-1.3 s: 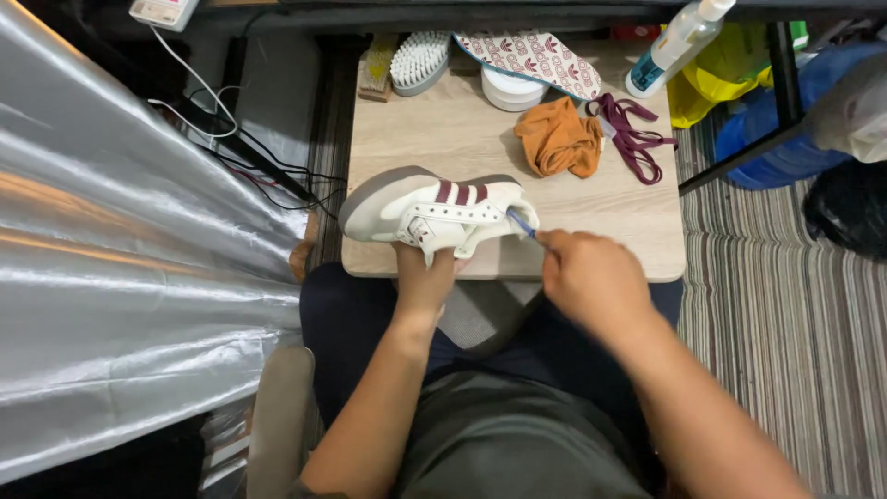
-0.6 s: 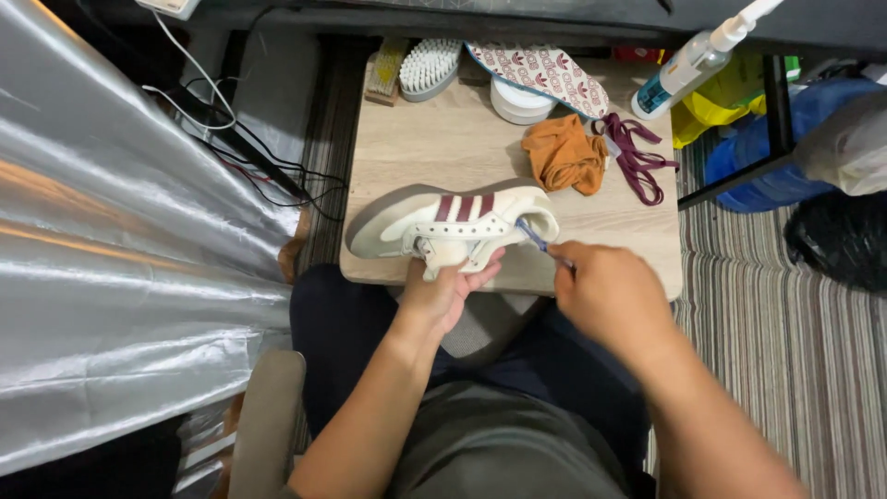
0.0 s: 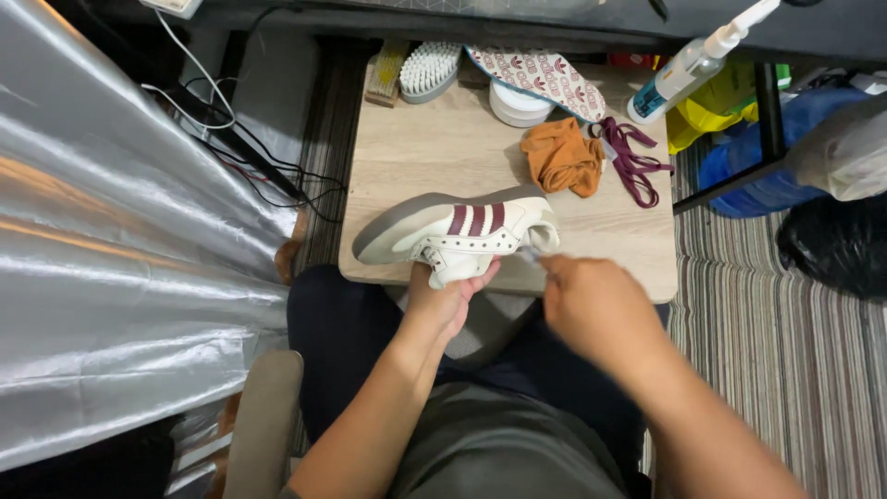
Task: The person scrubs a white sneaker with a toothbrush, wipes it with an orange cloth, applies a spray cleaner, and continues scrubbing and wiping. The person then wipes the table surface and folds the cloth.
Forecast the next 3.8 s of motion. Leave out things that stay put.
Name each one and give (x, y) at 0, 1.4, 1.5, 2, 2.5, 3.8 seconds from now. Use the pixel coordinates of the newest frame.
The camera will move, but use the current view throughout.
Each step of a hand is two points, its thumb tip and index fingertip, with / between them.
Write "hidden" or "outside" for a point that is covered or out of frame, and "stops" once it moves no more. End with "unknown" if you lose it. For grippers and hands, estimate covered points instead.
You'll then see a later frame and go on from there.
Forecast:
white sneaker with maroon stripes: (456, 233) (442, 224) (445, 224) (464, 205) (511, 197) (505, 198)
left hand: (482, 269)/(451, 217) (465, 250)/(434, 218) (468, 249)/(436, 216) (476, 232)/(435, 199) (524, 208)/(472, 174) (516, 207)/(458, 172)
right hand: (554, 281)/(542, 272) (545, 289)/(533, 276) (548, 289)/(541, 265) (558, 289)/(551, 270) (565, 282)/(558, 264) (570, 275)/(558, 264)

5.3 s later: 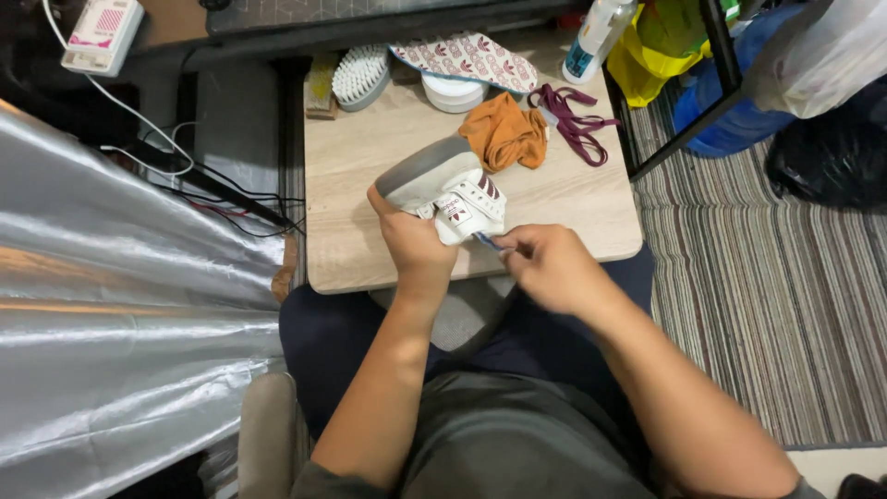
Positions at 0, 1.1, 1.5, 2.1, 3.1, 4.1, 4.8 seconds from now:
white sneaker with maroon stripes: (443, 190) (488, 154) (510, 155) (497, 148) (491, 151) (455, 160) (422, 187)
blue toothbrush: (493, 244) (523, 228) (518, 227) (512, 224) hidden (480, 249) (465, 258)
left hand: (453, 196)/(391, 174) (476, 167)/(432, 137) (489, 170)/(448, 138) (478, 166)/(437, 136) (464, 176)/(426, 141) (454, 175)/(403, 151) (436, 191)/(362, 172)
right hand: (509, 253)/(495, 244) (536, 246)/(526, 237) (521, 244)/(520, 236) (522, 253)/(519, 229) (513, 242)/(509, 238) (497, 273)/(488, 263) (484, 281)/(474, 270)

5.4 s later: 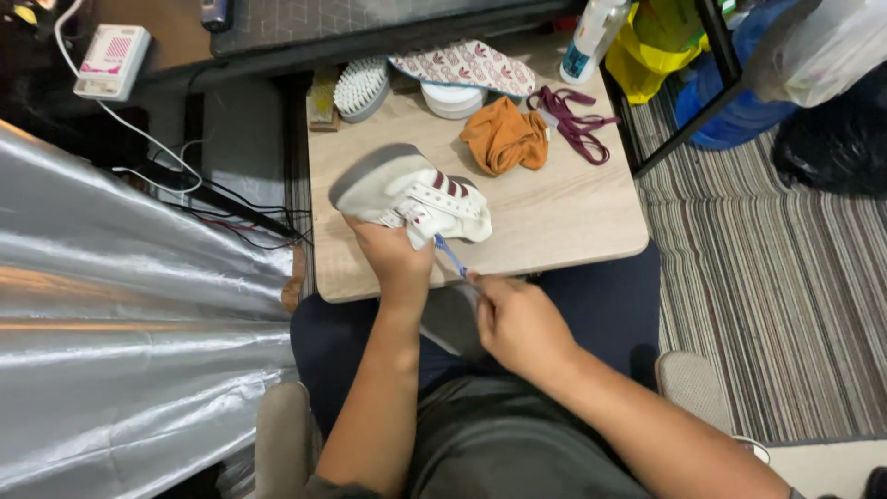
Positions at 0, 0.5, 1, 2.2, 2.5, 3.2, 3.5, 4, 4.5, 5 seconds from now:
white sneaker with maroon stripes: (412, 195) (410, 191) (410, 185) (341, 218) (355, 220) (389, 229) (394, 221) (378, 202) stops
blue toothbrush: (459, 266) (496, 243) (496, 252) (542, 211) stops
orange cloth: (504, 136) (504, 136) (504, 136) (475, 136) (464, 170) (439, 250) (428, 284) hidden hidden hidden
left hand: (437, 199)/(362, 189) (428, 206)/(352, 200) (420, 208)/(353, 200) (353, 235)/(278, 231) (383, 239)/(296, 233) (401, 236)/(340, 235) (391, 237)/(332, 219) (389, 227)/(318, 216) (396, 216)/(328, 209) (397, 209)/(322, 208)
right hand: (482, 297)/(469, 284) (514, 292)/(504, 265) (523, 298)/(510, 270) (488, 163)/(483, 137) (418, 266)/(409, 249) (410, 265)/(404, 243) (427, 296)/(420, 277) (422, 253)/(418, 251) (393, 242)/(398, 228) (425, 216)/(425, 206)

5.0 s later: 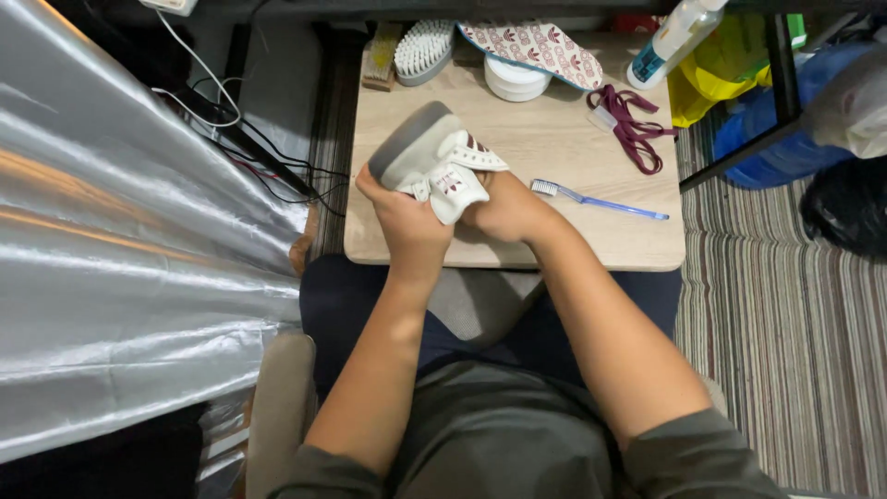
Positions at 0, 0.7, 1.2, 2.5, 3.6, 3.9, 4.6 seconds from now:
white sneaker with maroon stripes: (435, 162) (419, 162) (422, 174) (431, 196) (473, 172) (471, 167) (475, 175)
orange cloth: hidden (479, 212) (544, 195) (499, 249) (480, 287) (476, 295) (534, 240)
left hand: (451, 172)/(376, 156) (424, 174)/(370, 159) (437, 202)/(400, 171) (443, 208)/(424, 183) (498, 169)/(446, 155) (495, 166)/(447, 153) (465, 234)/(441, 152)
right hand: (473, 187)/(475, 176) (484, 237)/(487, 230) (509, 204)/(519, 193) (488, 281)/(487, 275) (432, 270)/(439, 263) (440, 266)/(435, 257) (536, 269)/(537, 255)

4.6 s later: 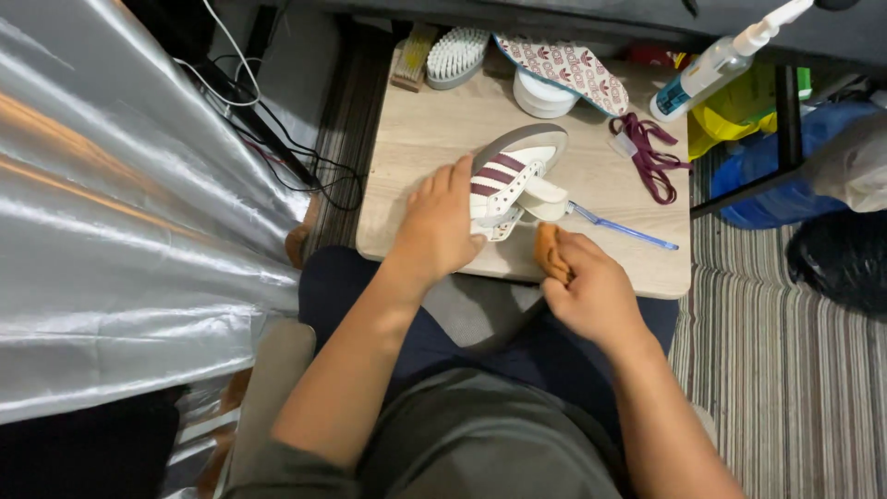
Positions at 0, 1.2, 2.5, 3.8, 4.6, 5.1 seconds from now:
white sneaker with maroon stripes: (502, 182) (515, 189) (505, 184) (530, 166) (518, 181) (518, 185)
orange cloth: (550, 252) (494, 296) (495, 285) (503, 350) (578, 227) (588, 235)
left hand: (485, 239)/(471, 155) (489, 216)/(480, 165) (490, 199)/(461, 160) (469, 209)/(457, 174) (480, 214)/(466, 180) (474, 222)/(462, 186)
right hand: (549, 281)/(552, 267) (466, 277)/(454, 260) (478, 264)/(477, 264) (459, 274)/(469, 273) (577, 234)/(573, 228) (585, 244)/(578, 238)

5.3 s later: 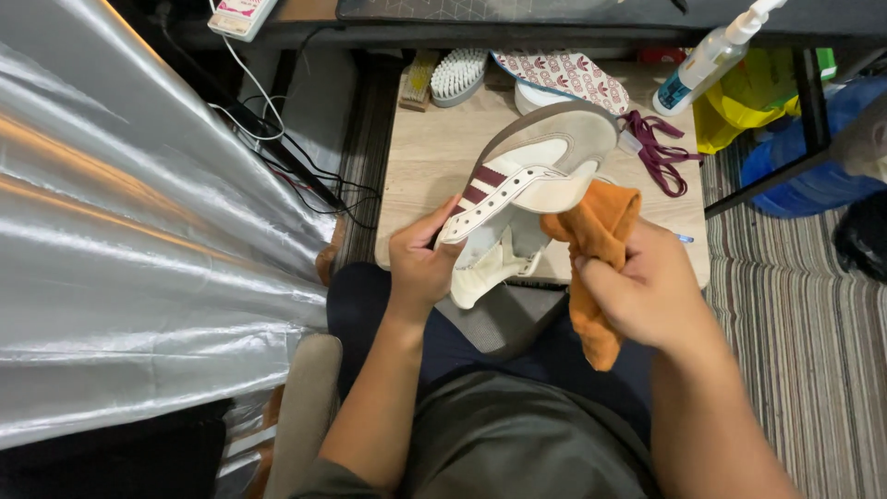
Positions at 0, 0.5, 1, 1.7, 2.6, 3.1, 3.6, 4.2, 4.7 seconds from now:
white sneaker with maroon stripes: (521, 191) (533, 189) (557, 198) (565, 199) (506, 197) (456, 187) (451, 184) (454, 190) (457, 196)
orange cloth: (595, 249) (568, 275) (537, 370) (606, 309) (596, 274) (534, 185) (522, 168) stops
spray bottle with blue label: (701, 67) (701, 67) (701, 67) (701, 67) (701, 67) (701, 67) (701, 67) (721, 70) (546, 340)
left hand: (472, 227)/(461, 194) (477, 242)/(459, 197) (504, 246)/(488, 211) (509, 246)/(494, 205) (484, 215)/(473, 185) (433, 205)/(422, 170) (447, 199)/(416, 171) (445, 223)/(420, 171) (454, 237)/(420, 179)
right hand: (591, 264)/(587, 263) (561, 288)/(566, 286) (490, 312)/(499, 306) (590, 277)/(582, 270) (591, 271)/(564, 245) (535, 188)/(539, 139) (695, 79)/(784, 52) (745, 55)/(793, 23) (565, 297)/(521, 268)

